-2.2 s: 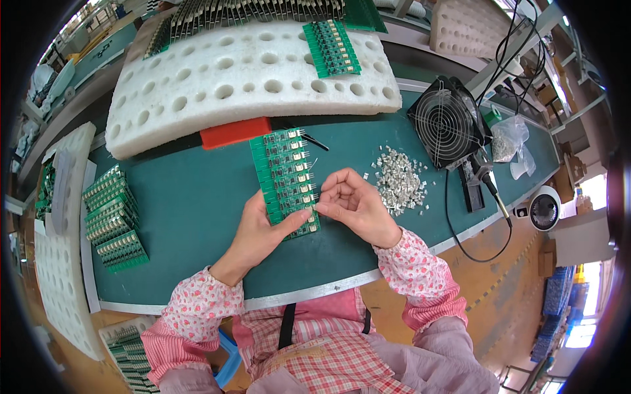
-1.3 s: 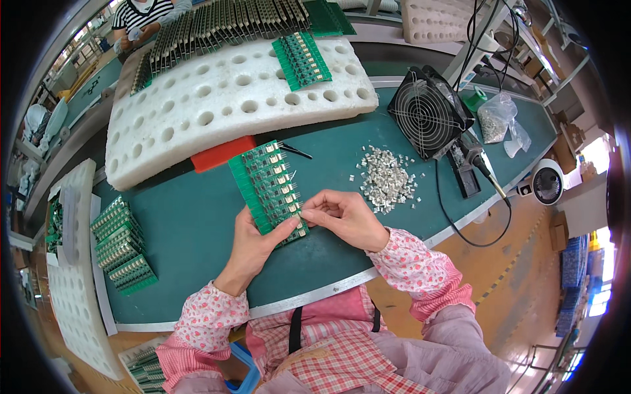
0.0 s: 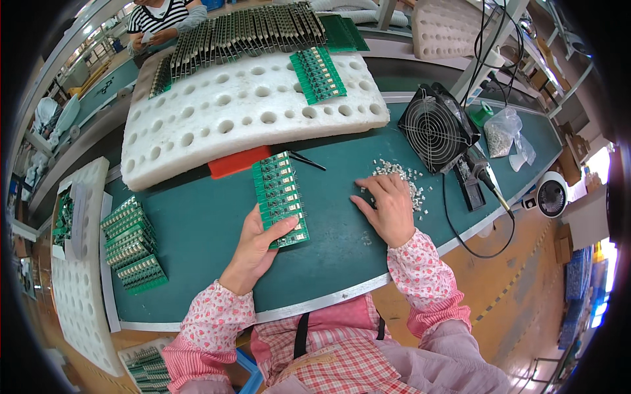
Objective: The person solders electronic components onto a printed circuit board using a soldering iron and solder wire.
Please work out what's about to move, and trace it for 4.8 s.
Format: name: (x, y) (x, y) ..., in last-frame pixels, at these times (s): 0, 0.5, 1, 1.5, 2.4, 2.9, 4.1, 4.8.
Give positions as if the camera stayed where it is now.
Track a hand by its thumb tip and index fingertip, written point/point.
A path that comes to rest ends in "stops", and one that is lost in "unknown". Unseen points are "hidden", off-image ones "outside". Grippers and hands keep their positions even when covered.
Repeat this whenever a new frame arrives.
thin solder wire: hidden (303, 187) (298, 188) (301, 183) (299, 179) hidden hidden (293, 177)
small silver connector: hidden (311, 240) (317, 240) (315, 242) (327, 226) (321, 225) (341, 197) (333, 208)
left hand: (293, 219)/(288, 197) (305, 233)/(296, 207) (311, 241)/(294, 211) (312, 237)/(295, 206) (306, 225)/(291, 197) unknown
right hand: (361, 194)/(363, 185) (319, 242)/(322, 234) (319, 246)/(326, 241) (316, 247)/(323, 243) (335, 221)/(335, 219) (325, 223)/(325, 222) (348, 197)/(348, 196) (341, 204)/(338, 204)

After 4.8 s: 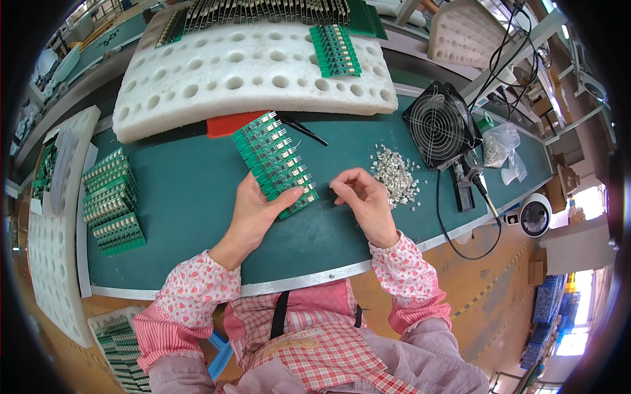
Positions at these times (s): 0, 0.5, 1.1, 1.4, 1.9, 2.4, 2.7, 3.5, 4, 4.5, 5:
green circuit board panel: (275, 164) (272, 162) (274, 164) (274, 163) (276, 163) (278, 165) (276, 166) (274, 166) (288, 175) (310, 244) (314, 255)
thin solder wire: (297, 146) (297, 147) (298, 148) (298, 148) (301, 149) (303, 152) (303, 152) (303, 155) (282, 196) (262, 234) (233, 252)
small silver connector: (331, 184) (317, 194) (317, 200) (316, 198) (315, 200) (315, 201) (316, 201) (315, 203) hidden hidden hidden
left hand: (301, 189)/(290, 166) (300, 189)/(289, 169) (300, 189)/(289, 169) (302, 191)/(291, 170) (303, 192)/(292, 171) (304, 194)/(294, 172) (306, 198)/(299, 179) (307, 200)/(302, 184) (289, 199)/(283, 167) (257, 250)/(266, 240) (263, 263)/(273, 258)
right hand: (340, 181)/(337, 181) (324, 192)/(320, 192) (325, 191)/(322, 193) (324, 193)/(323, 192) (324, 195)/(323, 195) (325, 197)/(326, 196) (323, 199)/(329, 198) (326, 202)/(322, 195) (338, 206)/(332, 192) (361, 254)/(356, 244) (357, 268)/(355, 258)

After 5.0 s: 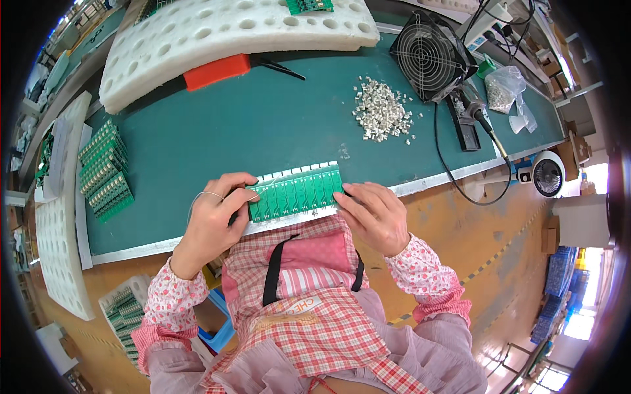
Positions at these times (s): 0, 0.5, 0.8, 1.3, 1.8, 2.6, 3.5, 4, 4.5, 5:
soldering iron: (483, 120) (483, 120) (483, 120) (487, 124) (420, 209) (404, 211) (406, 210) (407, 210) (406, 215) (397, 216)
thin solder wire: (209, 193) (211, 205) (268, 212) (279, 198) (277, 191) (278, 191) (280, 191) (281, 190) (277, 190) (275, 190)
left hand: (242, 205)/(250, 196) (251, 208)/(254, 198) (317, 223)/(306, 227) (324, 220)/(315, 222) (322, 219)/(312, 221) (324, 219)/(315, 222) (325, 219)/(317, 221) (324, 219)/(316, 221) stops
right hand: (347, 209)/(341, 194) (351, 216)/(347, 194) (468, 153)/(471, 142) (501, 131)/(489, 122) (428, 204)/(426, 201) (400, 209)/(406, 204) (400, 206)/(407, 205) (400, 207)/(408, 205) (405, 211)/(411, 205) (393, 212)/(400, 207)

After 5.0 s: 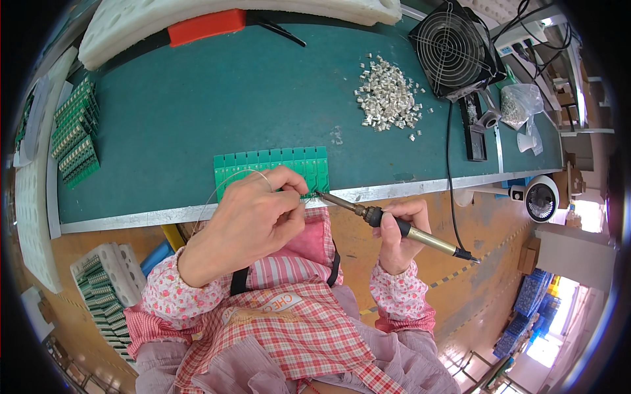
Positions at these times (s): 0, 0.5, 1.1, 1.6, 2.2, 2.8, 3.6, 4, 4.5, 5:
soldering iron: (387, 222) (385, 226) (379, 225) (377, 226) (384, 228) (369, 228) (360, 228) (360, 229) (366, 230) (350, 230)
thin solder wire: (248, 170) (249, 170) (243, 168) (246, 170) (226, 173) (230, 176) (220, 177) (225, 177) (202, 184) (213, 182)
left hand: (297, 211)/(286, 213) (294, 209)/(283, 212) (289, 210)/(275, 216) (293, 210)/(279, 216) (274, 212)/(265, 213) (278, 213)/(267, 213) (269, 211)/(253, 216) (272, 212)/(258, 213) (251, 217)/(235, 220) (259, 213)/(252, 215)
right hand: (383, 215)/(392, 210) (379, 219)/(388, 216) (372, 219)/(383, 214) (369, 219)/(380, 217) (376, 223)/(387, 217) (362, 221)/(372, 217) (352, 222)/(364, 215) (349, 223)/(361, 219) (357, 224)/(370, 218) (342, 224)/(354, 217)

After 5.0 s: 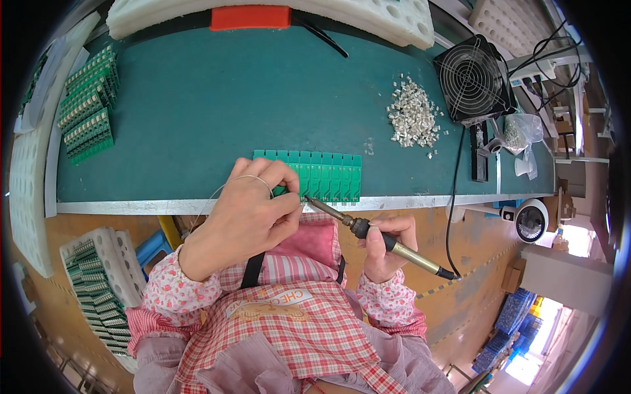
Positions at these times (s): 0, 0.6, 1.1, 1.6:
thin solder wire: (248, 176) (244, 176) (234, 177) (240, 178)
left hand: (292, 212)/(286, 213) (287, 211)/(277, 213) (280, 212)/(269, 213) (283, 210)/(277, 209)
right hand: (367, 228)/(379, 223) (364, 230)/(375, 226) (364, 230)/(376, 224) (355, 231)/(366, 227)

